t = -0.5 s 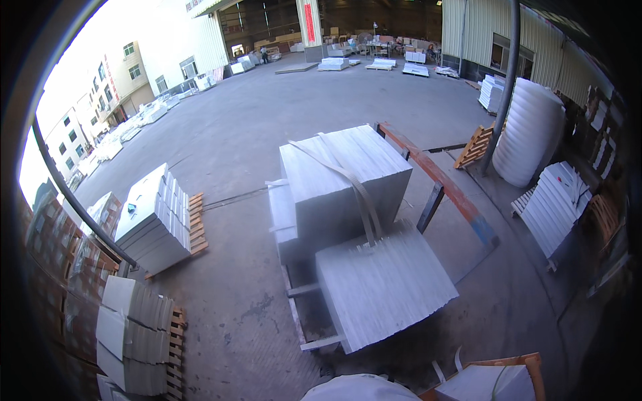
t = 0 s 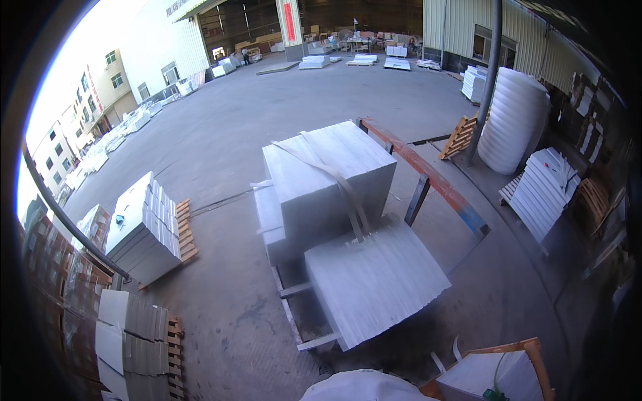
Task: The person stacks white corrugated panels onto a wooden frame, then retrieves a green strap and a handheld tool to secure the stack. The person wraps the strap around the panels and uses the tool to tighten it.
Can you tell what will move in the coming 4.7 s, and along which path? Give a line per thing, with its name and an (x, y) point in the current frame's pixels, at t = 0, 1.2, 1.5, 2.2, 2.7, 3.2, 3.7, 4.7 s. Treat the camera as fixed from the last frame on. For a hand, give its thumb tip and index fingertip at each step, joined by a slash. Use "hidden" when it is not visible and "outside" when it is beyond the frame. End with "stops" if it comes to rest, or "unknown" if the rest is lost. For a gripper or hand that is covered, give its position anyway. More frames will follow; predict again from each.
left hand: (300, 384)/(300, 387) (329, 352)/(328, 355) (359, 345)/(356, 348) (355, 325)/(352, 330) (353, 332)/(349, 334) (393, 323)/(389, 326) (382, 317)/(379, 324) (462, 292)/(457, 296)
right hand: (420, 370)/(417, 373) (418, 400)/outside (455, 365)/(452, 365) (437, 380)/(435, 377) (446, 363)/(445, 366) (484, 318)/(482, 320) (477, 333)/(476, 333) (519, 314)/(517, 317)

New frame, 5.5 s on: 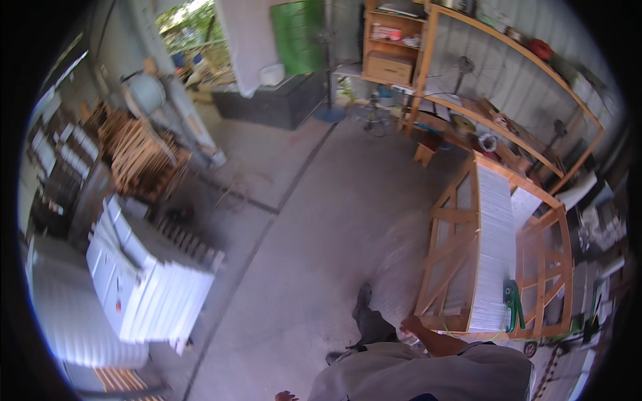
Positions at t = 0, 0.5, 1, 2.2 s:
left hand: (295, 395)/(291, 395) (308, 297)/(306, 302) (298, 231)/(295, 232) (312, 146)/(310, 148)
right hand: (402, 330)/(406, 329) (400, 259)/(403, 257) (395, 229)/(394, 231) (377, 37)/(380, 39)

